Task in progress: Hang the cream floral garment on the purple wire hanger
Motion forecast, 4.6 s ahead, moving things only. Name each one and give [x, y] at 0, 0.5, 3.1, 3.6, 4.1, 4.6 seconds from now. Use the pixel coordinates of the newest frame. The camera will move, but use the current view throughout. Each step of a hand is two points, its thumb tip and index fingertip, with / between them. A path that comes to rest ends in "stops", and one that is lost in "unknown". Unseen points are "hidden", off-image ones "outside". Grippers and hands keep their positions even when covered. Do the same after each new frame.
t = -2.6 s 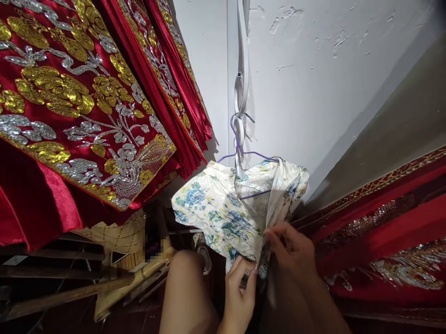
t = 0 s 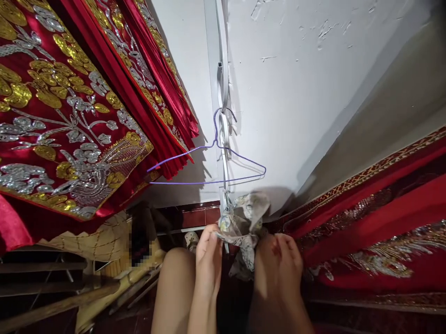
cream floral garment: [242, 227] [230, 284] [239, 202] [181, 293] [173, 279] [208, 206]
purple wire hanger: [215, 162] [215, 162] [219, 142] [122, 266] [182, 242] [222, 159]
left hand: [217, 232]/[220, 234] [218, 245]/[223, 234] [181, 167]/[184, 166] [172, 174]/[190, 218] [230, 190]/[229, 196] [185, 223]/[185, 217]
right hand: [277, 235]/[274, 239] [226, 274]/[234, 271] unknown

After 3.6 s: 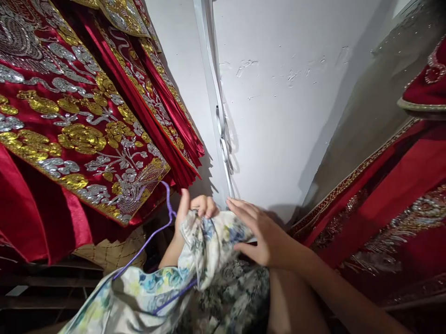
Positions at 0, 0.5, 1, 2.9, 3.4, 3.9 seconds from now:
cream floral garment: [199, 278] [190, 275] [217, 215] [216, 219] [231, 211] [223, 217]
purple wire hanger: [164, 243] [198, 234] [225, 173] stops
left hand: [189, 187]/[203, 221] [233, 198]/[233, 204] [198, 231]/[198, 227] unknown
right hand: [236, 243]/[226, 204] [254, 253]/[242, 213] [263, 199]/[257, 166] [247, 244]/[245, 252] [239, 247]/[239, 260] [242, 188]/[245, 196]

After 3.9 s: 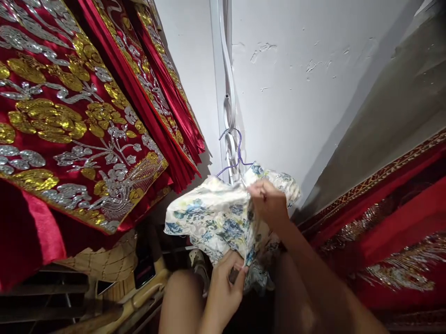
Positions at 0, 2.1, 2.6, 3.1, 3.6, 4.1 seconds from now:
cream floral garment: [226, 221] [296, 248] [265, 251] [247, 284] [231, 242] [231, 241]
purple wire hanger: [236, 173] [236, 173] [236, 173] [236, 173] [236, 173] [250, 179]
left hand: [244, 264]/[243, 276] [274, 272]/[280, 281] [290, 322]/[303, 324] [228, 250]/[227, 269] [191, 235]/[191, 242] [188, 212]/[191, 212]
right hand: [250, 189]/[253, 198] [292, 268]/[288, 271] unknown

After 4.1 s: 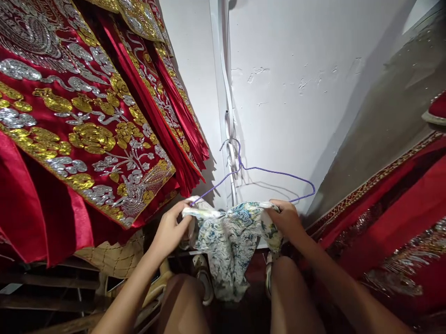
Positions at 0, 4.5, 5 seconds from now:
cream floral garment: [230, 241] [215, 238] [228, 230]
purple wire hanger: [244, 184] [234, 182] [234, 182]
left hand: [192, 213]/[195, 213] [224, 273]/[221, 258] [222, 269]/[222, 260]
right hand: [265, 206]/[276, 216] [244, 257]/[246, 262] [257, 261]/[256, 265]

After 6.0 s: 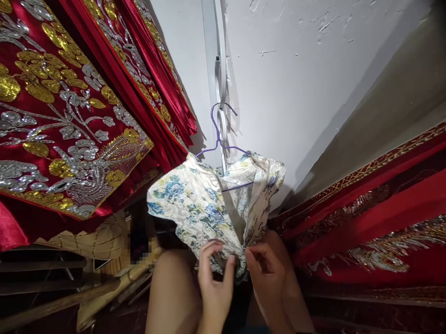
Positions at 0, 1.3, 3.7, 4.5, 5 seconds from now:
cream floral garment: [217, 206] [221, 203] [238, 226] [256, 266] [250, 238]
left hand: [227, 256]/[221, 251] [238, 259]/[237, 269] [200, 227]/[204, 230] [224, 249]/[241, 226] [207, 258]/[226, 253]
right hand: [247, 250]/[247, 257] [244, 213]/[240, 216] [250, 246]/[247, 252] unknown

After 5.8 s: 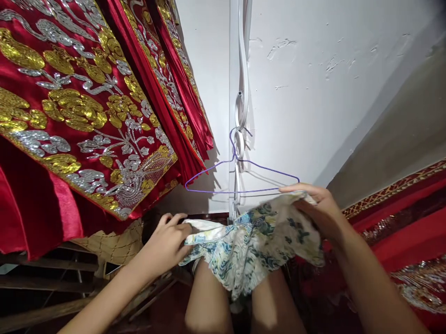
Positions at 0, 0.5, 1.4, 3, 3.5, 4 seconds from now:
cream floral garment: [251, 243] [228, 252] [245, 225] [215, 264] [214, 274] [224, 222]
purple wire hanger: [240, 174] [240, 174] [249, 173] hidden [210, 229] [240, 180]
right hand: [287, 195]/[281, 194] [253, 197]/[257, 204] [302, 198]/[306, 173] outside/[237, 306] [267, 243]/[269, 214] [285, 209]/[291, 181]

